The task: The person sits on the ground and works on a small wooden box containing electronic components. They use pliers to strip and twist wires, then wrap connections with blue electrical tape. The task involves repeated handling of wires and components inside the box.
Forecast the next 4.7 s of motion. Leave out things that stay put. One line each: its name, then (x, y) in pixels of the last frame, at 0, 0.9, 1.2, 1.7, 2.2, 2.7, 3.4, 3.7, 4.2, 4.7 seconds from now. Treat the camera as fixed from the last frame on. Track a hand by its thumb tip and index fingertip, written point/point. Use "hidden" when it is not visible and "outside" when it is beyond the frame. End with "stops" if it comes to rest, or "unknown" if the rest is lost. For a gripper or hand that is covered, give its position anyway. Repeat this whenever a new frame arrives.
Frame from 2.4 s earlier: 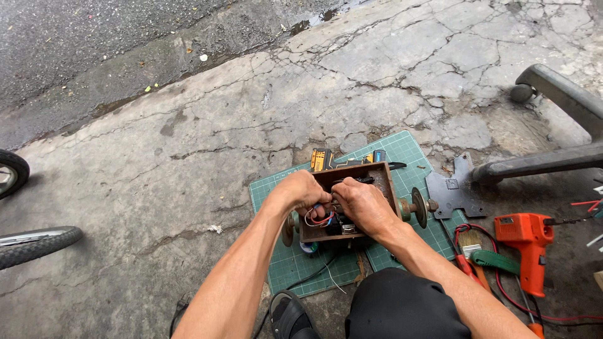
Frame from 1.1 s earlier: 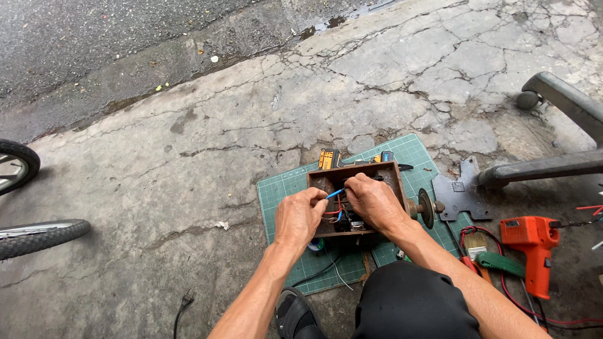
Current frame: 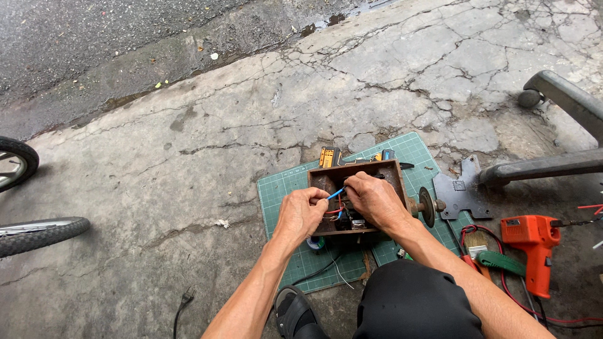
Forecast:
right hand: (346, 189)/(349, 190) (342, 199)/(343, 197) (342, 198)/(340, 197) (345, 201)/(344, 197) (343, 201)/(339, 198) (337, 199)/(333, 197) (340, 201)/(337, 199) (339, 200)/(334, 200) stops

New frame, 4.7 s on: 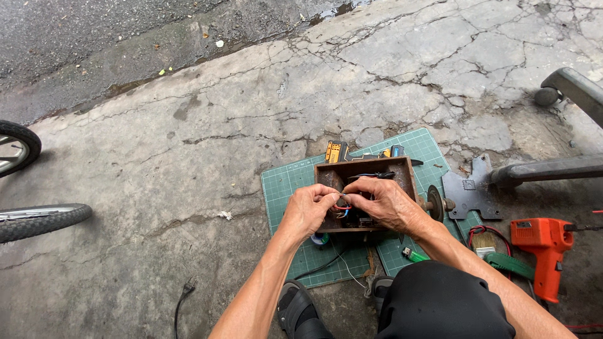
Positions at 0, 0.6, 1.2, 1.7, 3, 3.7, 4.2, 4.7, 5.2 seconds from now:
right hand: (346, 198)/(339, 196) (348, 197)/(339, 190) (351, 199)/(351, 198) (354, 200)/(354, 202) stops

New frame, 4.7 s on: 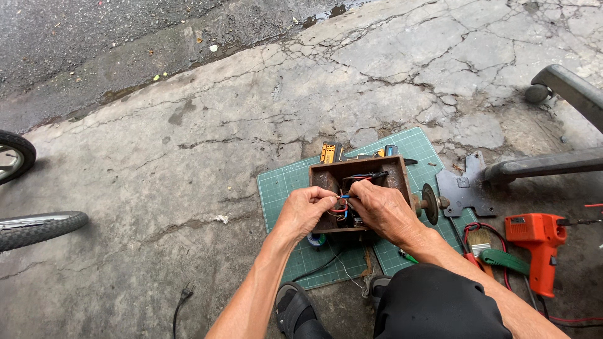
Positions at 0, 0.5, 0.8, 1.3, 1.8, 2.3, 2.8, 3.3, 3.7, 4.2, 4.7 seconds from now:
left hand: (337, 201)/(339, 196) (334, 201)/(337, 197) (334, 201)/(339, 196) (342, 201)/(342, 194) (342, 198)/(341, 192) (342, 198)/(340, 196) (339, 198)/(341, 194) (333, 203)/(333, 197) (353, 192)/(346, 191) stops

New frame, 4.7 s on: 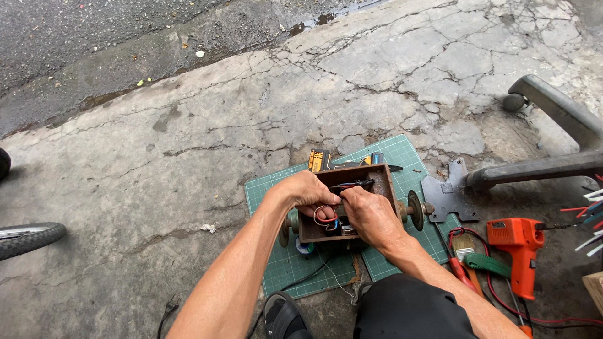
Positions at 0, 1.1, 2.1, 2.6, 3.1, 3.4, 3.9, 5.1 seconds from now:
wire with blue sleeve: (340, 201) (339, 202) (341, 200) (339, 201) (331, 204) (329, 205) (332, 204) (326, 205)
left hand: (337, 204)/(337, 208) (335, 208)/(330, 205) (340, 207)/(335, 207) (336, 206)/(332, 206) (324, 208)/(326, 206) (320, 214)/(321, 207) (325, 211)/(324, 209) (323, 214)/(319, 202)

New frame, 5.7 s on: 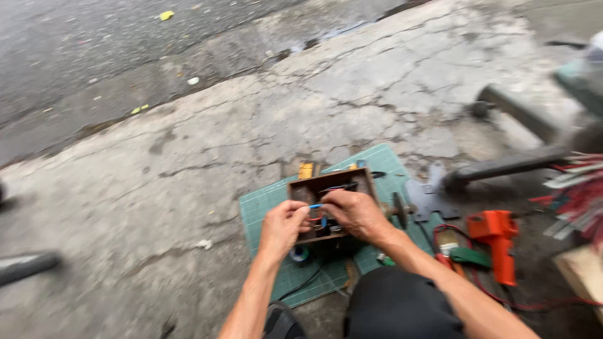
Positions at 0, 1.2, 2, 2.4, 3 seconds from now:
green lighter: (385, 260) (385, 260) (385, 260) (386, 264) (384, 240)
right hand: (324, 205)/(322, 204) outside (400, 282)/(399, 264) (384, 270)/(381, 260) (377, 223)/(366, 218)

